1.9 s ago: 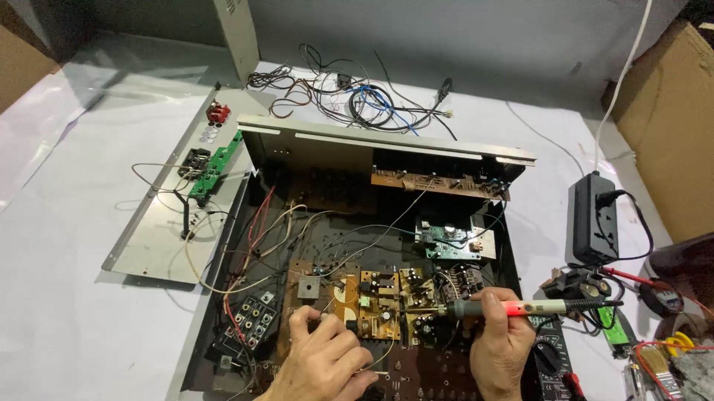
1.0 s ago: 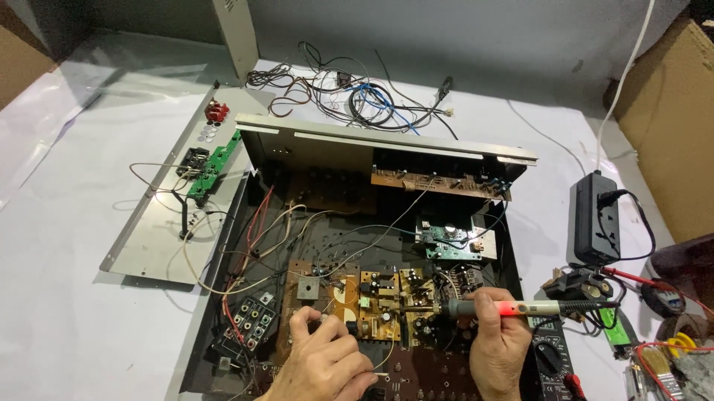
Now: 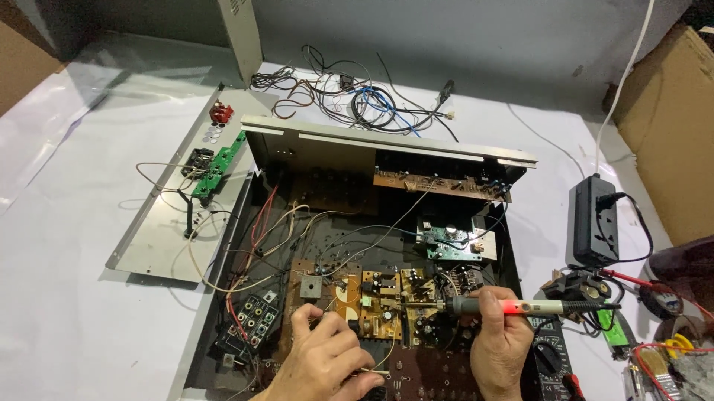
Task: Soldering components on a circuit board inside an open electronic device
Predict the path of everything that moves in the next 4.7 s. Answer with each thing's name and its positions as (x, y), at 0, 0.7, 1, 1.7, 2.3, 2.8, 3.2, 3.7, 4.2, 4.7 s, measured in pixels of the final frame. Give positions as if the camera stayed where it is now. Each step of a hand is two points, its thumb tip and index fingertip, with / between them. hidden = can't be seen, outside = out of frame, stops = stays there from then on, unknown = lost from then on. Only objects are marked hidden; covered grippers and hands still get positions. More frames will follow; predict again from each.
soldering iron with red light: (510, 306) (523, 312) (531, 318) (527, 317) (521, 311) (520, 315) (522, 313) (528, 317) (522, 320) (511, 316)
left hand: (383, 371)/(366, 370) (345, 332)/(340, 332) (338, 333)/(332, 337) (333, 328)/(315, 348) (290, 294)/(276, 320) (285, 305)/(275, 329) (280, 301)/(271, 327) (315, 315)/(292, 341) (379, 392)/(357, 363) (377, 388)/(358, 366)
right hand: (490, 293)/(474, 300) (502, 293)/(485, 290) (509, 298)/(492, 289) (497, 292)/(488, 287) (492, 283)/(487, 284) (497, 289)/(483, 291) (498, 289)/(496, 291) (506, 294)/(500, 299) (494, 305)/(489, 310) (484, 303)/(478, 309)

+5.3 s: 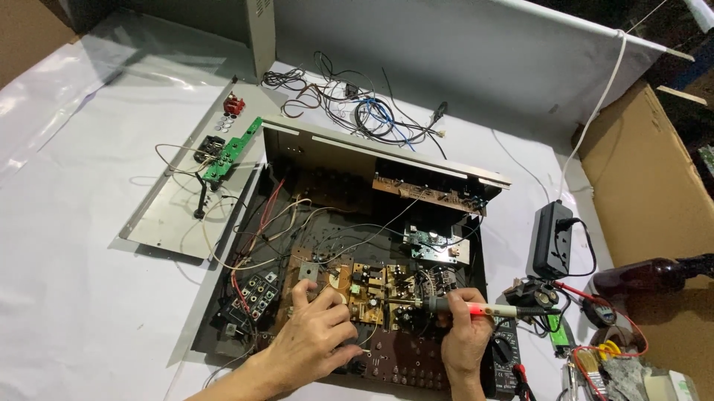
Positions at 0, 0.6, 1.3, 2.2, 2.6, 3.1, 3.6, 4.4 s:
soldering iron with red light: (475, 309) (475, 308) (474, 307) (477, 307) (481, 308) (490, 312) stops
left hand: (362, 354)/(349, 338) (361, 355)/(351, 338) (361, 353)/(350, 338) (361, 354)/(350, 338) (361, 348)/(350, 331) (317, 278)/(312, 278) (313, 294)/(312, 292) (323, 277)/(320, 272)
right hand: (455, 296)/(449, 303) (454, 294)/(449, 302) (454, 294)/(450, 301) (457, 294)/(452, 299) (461, 293)/(457, 300) (471, 293)/(467, 293) (471, 293)/(466, 296) (466, 294)/(464, 292)

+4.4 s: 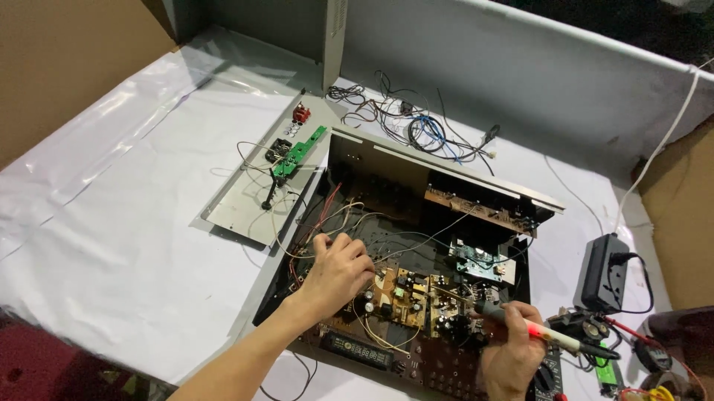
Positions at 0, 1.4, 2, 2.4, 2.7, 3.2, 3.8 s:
soldering iron with red light: (533, 329) (469, 296) stops
right hand: (510, 309)/(508, 308) (449, 284)/(445, 288) stops

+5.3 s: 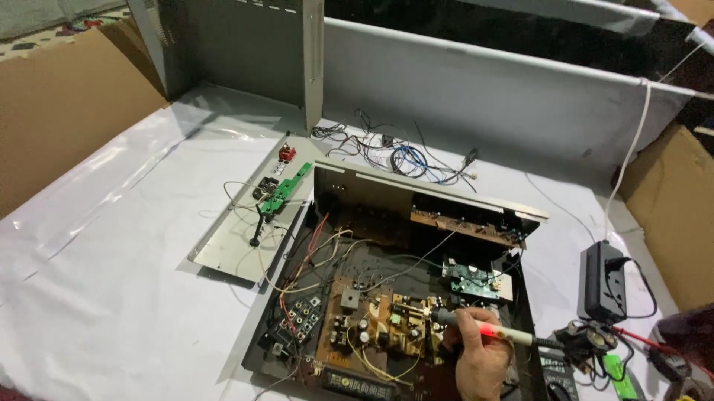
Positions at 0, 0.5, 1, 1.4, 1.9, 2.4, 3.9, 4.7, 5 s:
soldering iron with red light: (488, 330) (488, 330) (491, 336) (495, 337) (494, 340) (493, 341) (468, 335) (482, 338) (477, 337)
thin yellow wire: (390, 378) (390, 378) (390, 378) (390, 378) (390, 378) (390, 378) (390, 378) (392, 362) (390, 358)
right hand: (462, 312)/(459, 318) (465, 313)/(460, 318) (468, 317)/(464, 321) (471, 318)/(467, 323) (468, 323)/(465, 327) (471, 324)/(463, 327) (444, 327)/(441, 318) (456, 324)/(453, 321) (451, 326)/(448, 321)

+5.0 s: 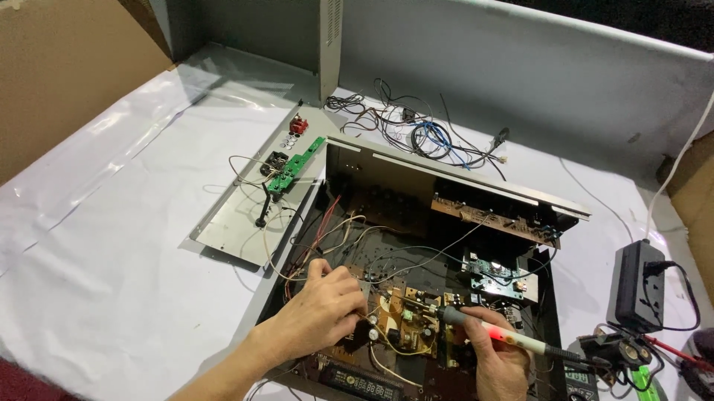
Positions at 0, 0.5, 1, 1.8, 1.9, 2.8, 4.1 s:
thin yellow wire: (399, 352) (399, 353) (399, 354) (399, 377) stops
left hand: (356, 311)/(356, 317) (355, 308)/(354, 316) (354, 310)/(354, 317) (369, 313)/(368, 315) (373, 313)/(373, 315) (384, 329)/(377, 323) (357, 314)/(377, 300)

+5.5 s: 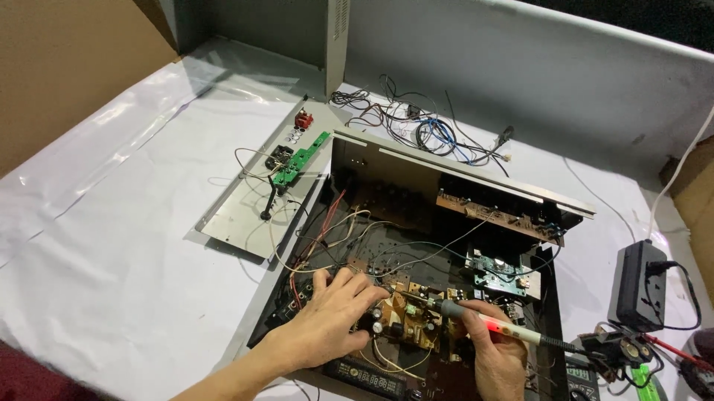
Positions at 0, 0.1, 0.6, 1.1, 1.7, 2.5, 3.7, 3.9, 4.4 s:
soldering iron with red light: (492, 324) (491, 323) (491, 324) (491, 324) (499, 324) (513, 330) stops
left hand: (363, 332)/(383, 297) (362, 332)/(384, 297) (362, 332)/(384, 297) (361, 332)/(386, 298) (372, 334)/(387, 298) (363, 311)/(366, 308) (365, 347)/(366, 335) (361, 337)/(365, 334) (364, 325)/(365, 325)
right hand: (467, 312)/(461, 304) (466, 312)/(459, 304) (465, 313)/(458, 305) (465, 313)/(458, 304) (477, 309)/(469, 303) (490, 316)/(477, 309) stops

